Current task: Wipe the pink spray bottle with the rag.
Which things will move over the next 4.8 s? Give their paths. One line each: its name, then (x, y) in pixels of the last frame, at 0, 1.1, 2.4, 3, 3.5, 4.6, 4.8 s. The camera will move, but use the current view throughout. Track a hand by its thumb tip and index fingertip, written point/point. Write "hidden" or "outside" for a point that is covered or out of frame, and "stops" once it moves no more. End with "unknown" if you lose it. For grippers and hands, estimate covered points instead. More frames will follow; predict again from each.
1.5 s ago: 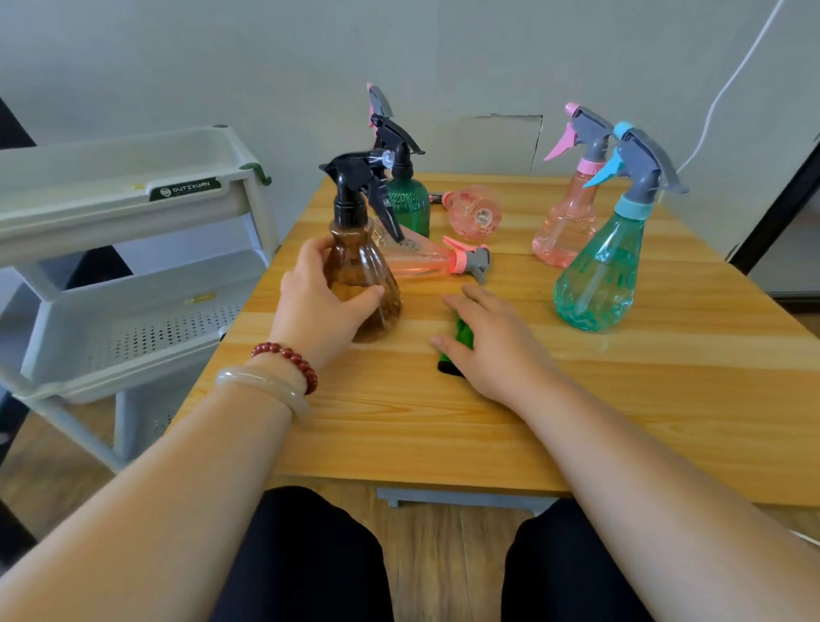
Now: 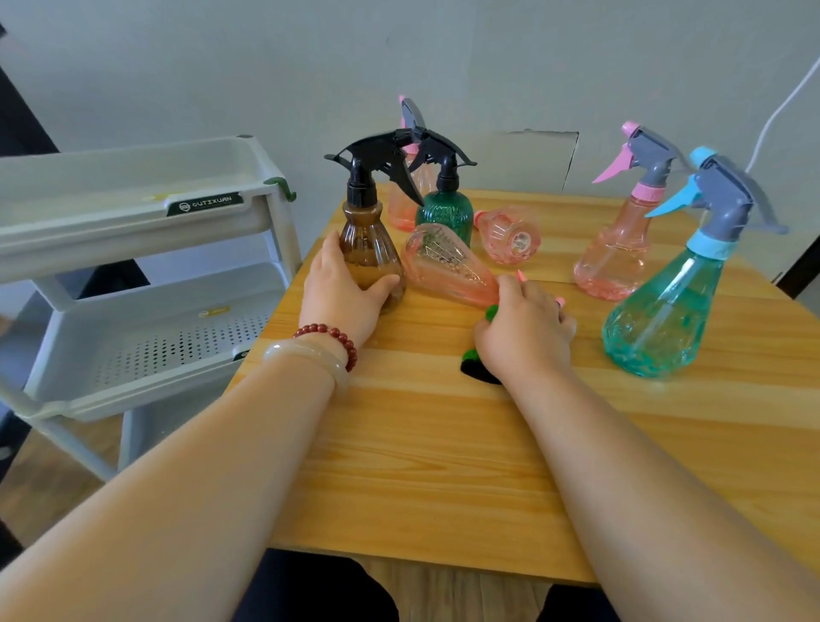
brown spray bottle: (366, 237) (371, 220) stops
green rag: (478, 357) (479, 358) (535, 348) (530, 334) (530, 332) (523, 288) (505, 336)
left hand: (395, 272)/(336, 228) (440, 284)/(440, 235) (476, 275)/(457, 254) (478, 292)/(445, 253) (490, 294)/(458, 250) (481, 268)/(486, 249) (462, 261)/(468, 247)
right hand: (490, 314)/(501, 277) (504, 321)/(495, 276) (533, 331)/(542, 318) (533, 319)/(535, 289) (533, 310)/(533, 292) (517, 259)/(525, 240) (486, 298)/(492, 289)

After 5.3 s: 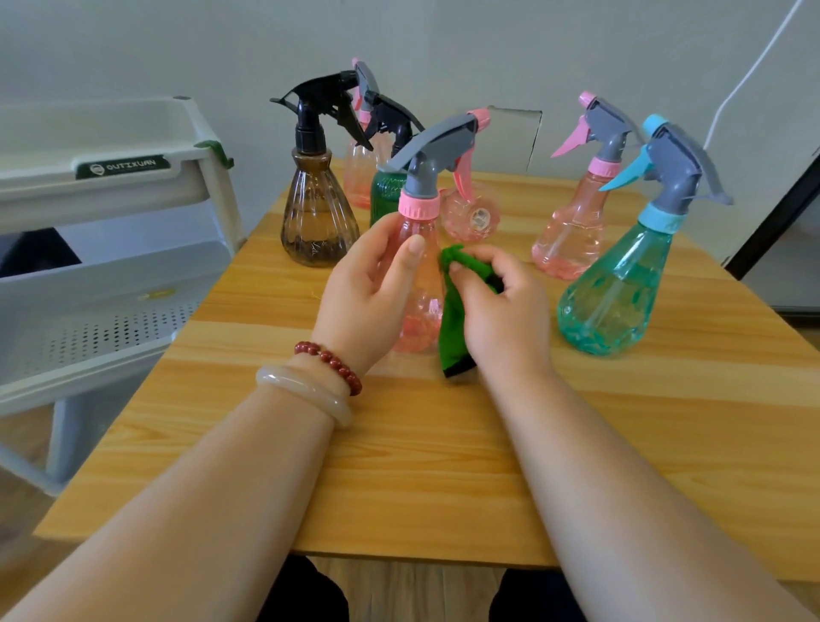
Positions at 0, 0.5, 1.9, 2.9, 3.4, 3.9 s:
green rag: (456, 303) (438, 263) (449, 261) (448, 297) (438, 298) (452, 286)
left hand: (414, 237)/(418, 219) (414, 239)/(420, 213) (417, 246)/(403, 183) (435, 250)/(406, 181) (407, 244)/(398, 199) (428, 253)/(416, 200)
right hand: (450, 256)/(449, 247) (446, 241)/(450, 201) (458, 236)/(461, 203) (449, 256)/(436, 225) (441, 260)/(430, 226) (451, 243)/(454, 209)

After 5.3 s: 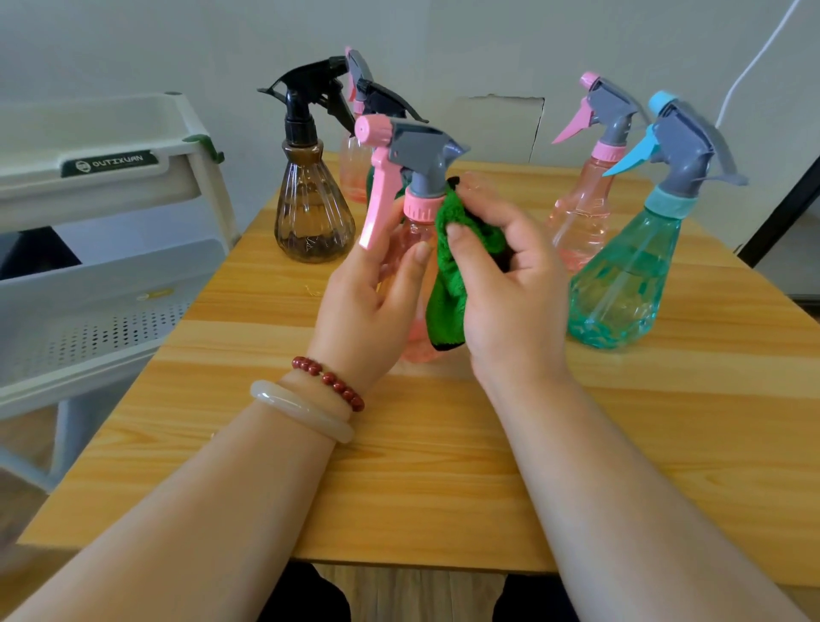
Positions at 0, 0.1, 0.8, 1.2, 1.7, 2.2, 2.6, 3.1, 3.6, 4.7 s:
green rag: (451, 267) (456, 280) (451, 277) (454, 287) (463, 307) (464, 286) (461, 289) (454, 294) (454, 294) (448, 273)
left hand: (424, 242)/(411, 192) (420, 241)/(408, 191) (418, 241)/(407, 191) (421, 243)/(421, 197) (428, 254)/(410, 206) (428, 252)/(415, 205) (428, 253)/(415, 204) (441, 261)/(420, 213) (435, 259)/(418, 215) (424, 258)/(423, 217)
right hand: (452, 222)/(459, 183) (453, 231)/(456, 206) (448, 235)/(449, 215) (451, 245)/(450, 225) (453, 255)/(447, 242) (462, 239)/(457, 220) (466, 245)/(453, 208) (464, 251)/(450, 206) (465, 252)/(446, 206) (463, 243)/(463, 180)

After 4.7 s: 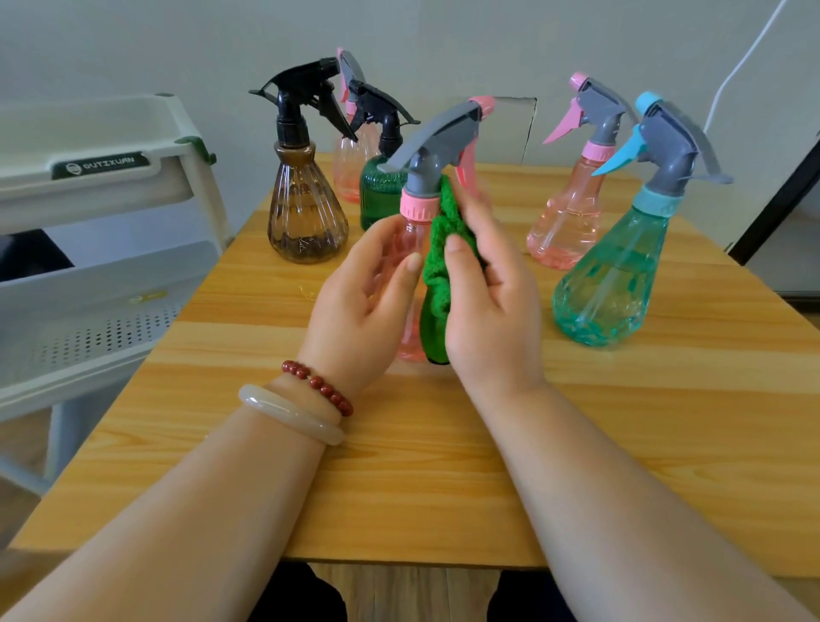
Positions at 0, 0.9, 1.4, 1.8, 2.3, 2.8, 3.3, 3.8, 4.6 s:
green rag: (439, 272) (442, 288) (452, 290) (454, 283) (458, 292) (445, 275) (453, 264) (452, 288) (441, 281)
right hand: (454, 242)/(453, 180) (446, 240)/(420, 227) (447, 240)/(428, 209) (458, 214)/(437, 172) (465, 219)/(448, 178) (438, 231)/(443, 193) (450, 229)/(452, 191) (446, 240)/(437, 188) (446, 241)/(442, 189)

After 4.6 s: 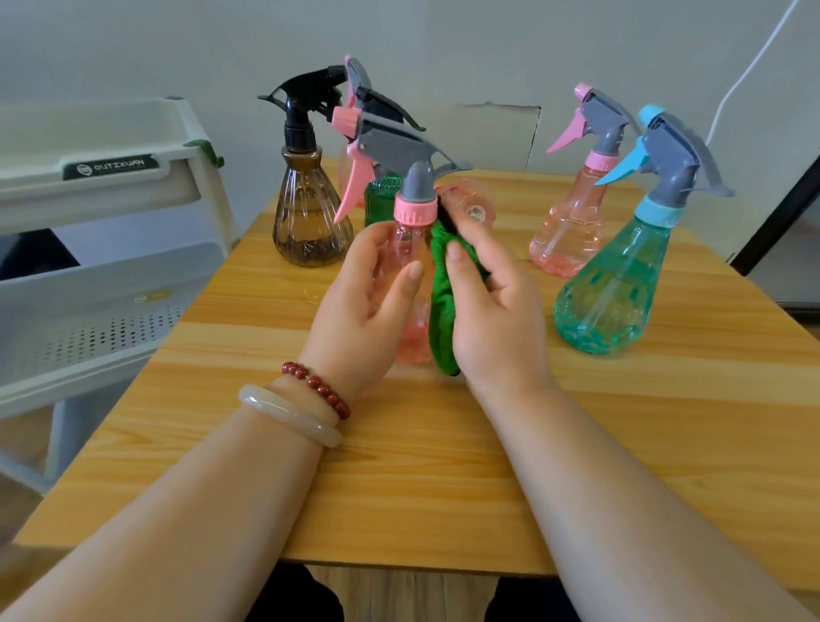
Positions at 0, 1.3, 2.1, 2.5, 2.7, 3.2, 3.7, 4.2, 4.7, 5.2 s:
pink spray bottle with gray head: (411, 253) (413, 253) (422, 257) (422, 257) (420, 255) (415, 256) (419, 256) (415, 255) (422, 273) (432, 292)
green rag: (445, 287) (457, 312) (458, 308) (452, 293) (459, 318) (452, 305) (459, 294) (484, 292) (494, 254) (466, 252)
left hand: (416, 265)/(410, 225) (427, 264)/(393, 218) (430, 272)/(421, 246) (431, 269)/(417, 228) (419, 268)/(410, 225) (433, 268)/(406, 219) (421, 269)/(414, 226) (429, 264)/(395, 209) (420, 250)/(425, 240) (438, 270)/(438, 256)
right hand: (450, 248)/(447, 196) (451, 258)/(438, 228) (450, 244)/(431, 230) (451, 235)/(437, 199) (450, 250)/(424, 232) (452, 240)/(430, 208) (450, 240)/(428, 212) (481, 241)/(490, 231) (483, 220)/(499, 191) (454, 244)/(455, 210)

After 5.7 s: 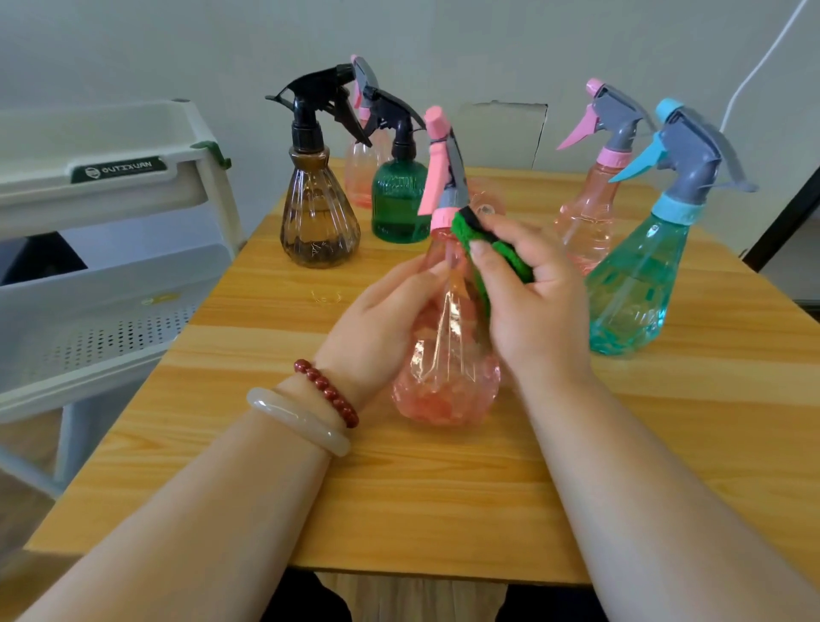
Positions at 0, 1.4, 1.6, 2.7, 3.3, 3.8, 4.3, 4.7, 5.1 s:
pink spray bottle with gray head: (447, 292) (440, 250) (439, 260) (397, 212) (390, 209) (396, 196) (376, 192) (379, 189) (395, 190)
green rag: (486, 251) (487, 267) (477, 263) (443, 283) (430, 277) (438, 258) (411, 252) (426, 252) (459, 273)
left hand: (442, 268)/(465, 274) (425, 259)/(429, 218) (419, 264)/(426, 224) (396, 225)/(406, 204) (391, 226)/(404, 207) (411, 252)/(410, 233) (391, 252)/(409, 242) (415, 278)/(424, 256) (410, 218)/(386, 197)
right hand: (470, 243)/(474, 210) (464, 253)/(458, 221) (462, 246)/(460, 214) (430, 267)/(417, 237) (422, 261)/(415, 229) (428, 259)/(416, 221) (411, 257)/(401, 212) (421, 250)/(412, 209) (470, 237)/(464, 196)

